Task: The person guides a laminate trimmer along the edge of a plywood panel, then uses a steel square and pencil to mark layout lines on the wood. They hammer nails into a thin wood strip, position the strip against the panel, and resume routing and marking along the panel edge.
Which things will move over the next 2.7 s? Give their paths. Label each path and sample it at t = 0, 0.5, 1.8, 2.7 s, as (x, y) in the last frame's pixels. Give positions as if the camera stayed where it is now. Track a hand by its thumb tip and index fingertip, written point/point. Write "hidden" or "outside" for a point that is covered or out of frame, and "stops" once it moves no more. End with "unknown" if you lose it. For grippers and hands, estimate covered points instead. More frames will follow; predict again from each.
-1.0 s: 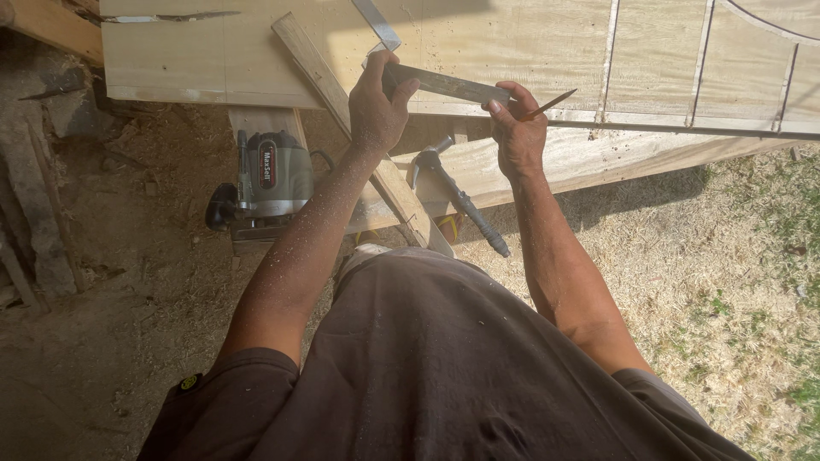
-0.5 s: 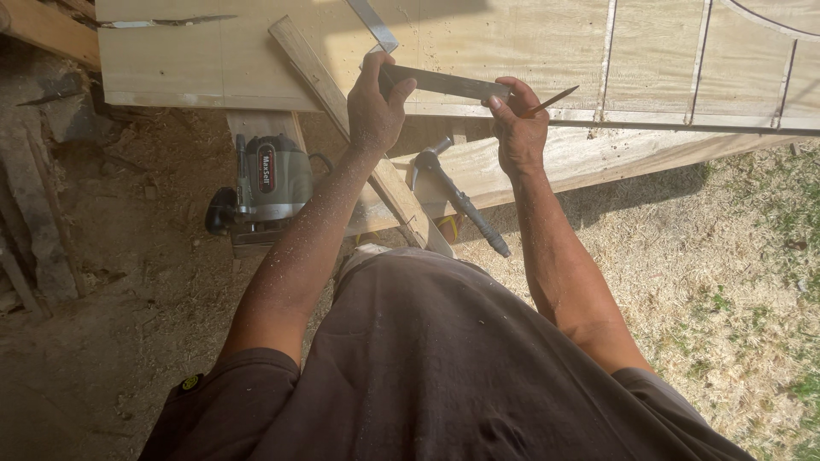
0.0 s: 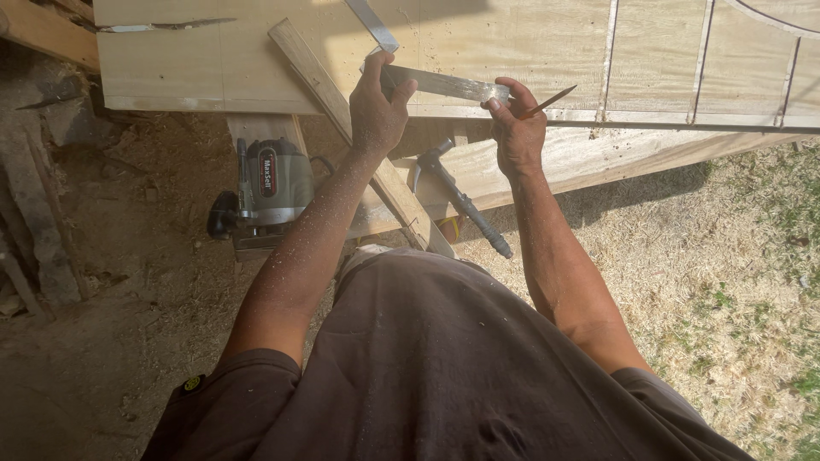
flat steel strip: (446, 85) (483, 108) (603, 287) (744, 425)
orange-brown pencil: (551, 100) (582, 123) (686, 318) outside
left hand: (414, 82)/(392, 56) (456, 111)/(439, 88) (573, 284)/(558, 264) (710, 419)/(690, 400)
right hand: (488, 101)/(497, 79) (524, 117)/(535, 97) (643, 307)/(657, 286) (793, 449)/(802, 429)

